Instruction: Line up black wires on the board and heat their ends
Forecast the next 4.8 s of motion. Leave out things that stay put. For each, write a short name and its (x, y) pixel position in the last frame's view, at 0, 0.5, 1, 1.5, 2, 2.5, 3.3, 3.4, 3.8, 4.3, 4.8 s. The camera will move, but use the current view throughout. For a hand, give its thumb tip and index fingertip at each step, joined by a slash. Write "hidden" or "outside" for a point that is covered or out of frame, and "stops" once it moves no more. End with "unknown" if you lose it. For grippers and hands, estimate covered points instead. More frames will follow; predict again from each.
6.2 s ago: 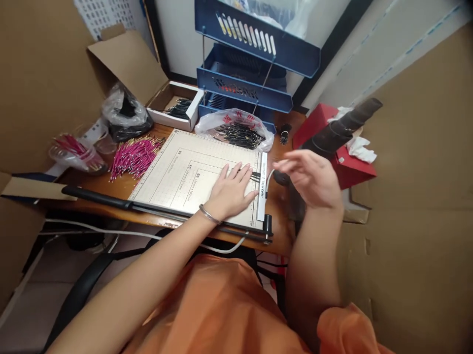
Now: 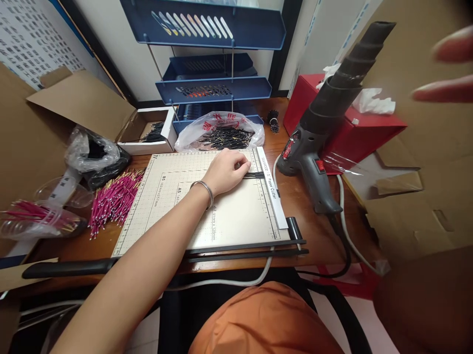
left hand: (248, 163)/(244, 173) (250, 167)/(248, 171) (249, 172)/(248, 174) (251, 172)/(248, 175) (254, 179)/(253, 170) (253, 177)/(251, 175) (249, 171)/(250, 174) stops

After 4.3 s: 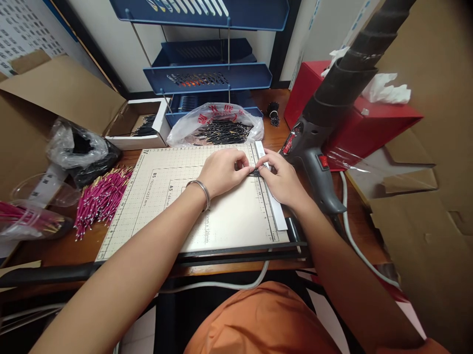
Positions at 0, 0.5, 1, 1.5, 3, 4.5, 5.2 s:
left hand: (251, 168)/(245, 171) (249, 165)/(242, 170) (251, 163)/(248, 169) (252, 161)/(250, 165) (258, 158)/(255, 162) (255, 160)/(253, 161) (243, 163)/(244, 167)

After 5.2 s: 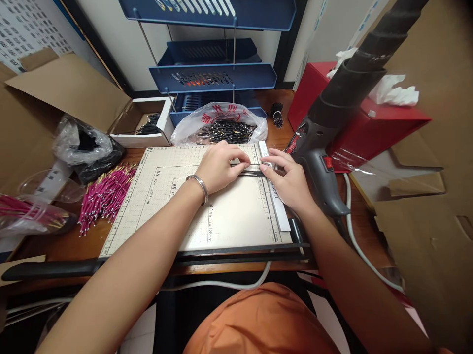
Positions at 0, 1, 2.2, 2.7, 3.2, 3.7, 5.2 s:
left hand: (247, 163)/(248, 167) (245, 154)/(244, 157) (240, 155)/(239, 159) (249, 169)/(245, 172) (252, 171)/(245, 174) (251, 175)/(247, 177) (256, 161)/(258, 165)
right hand: (258, 166)/(259, 163) (264, 164)/(261, 160) (263, 164)/(261, 159) (263, 167)/(260, 162) (257, 174)/(255, 172) (257, 177)/(255, 176) (259, 168)/(255, 147)

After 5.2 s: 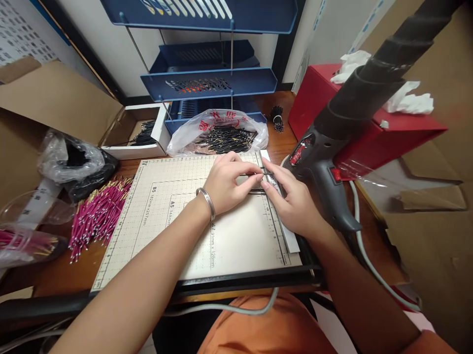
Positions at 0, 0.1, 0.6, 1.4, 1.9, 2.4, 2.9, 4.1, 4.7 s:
left hand: (260, 174)/(262, 177) (260, 174)/(262, 177) (264, 179)/(266, 178) (266, 180)/(267, 177) (260, 178)/(261, 178) (259, 179)/(259, 180) (258, 180)/(257, 180) (245, 171)/(243, 176) (244, 168)/(243, 174)
right hand: (263, 182)/(257, 158) (263, 183)/(258, 159) (269, 177)/(264, 183) (276, 171)/(271, 189) (276, 170)/(272, 186) (272, 173)/(268, 186) (273, 173)/(269, 187) (267, 177)/(265, 175) (266, 176)/(265, 175)

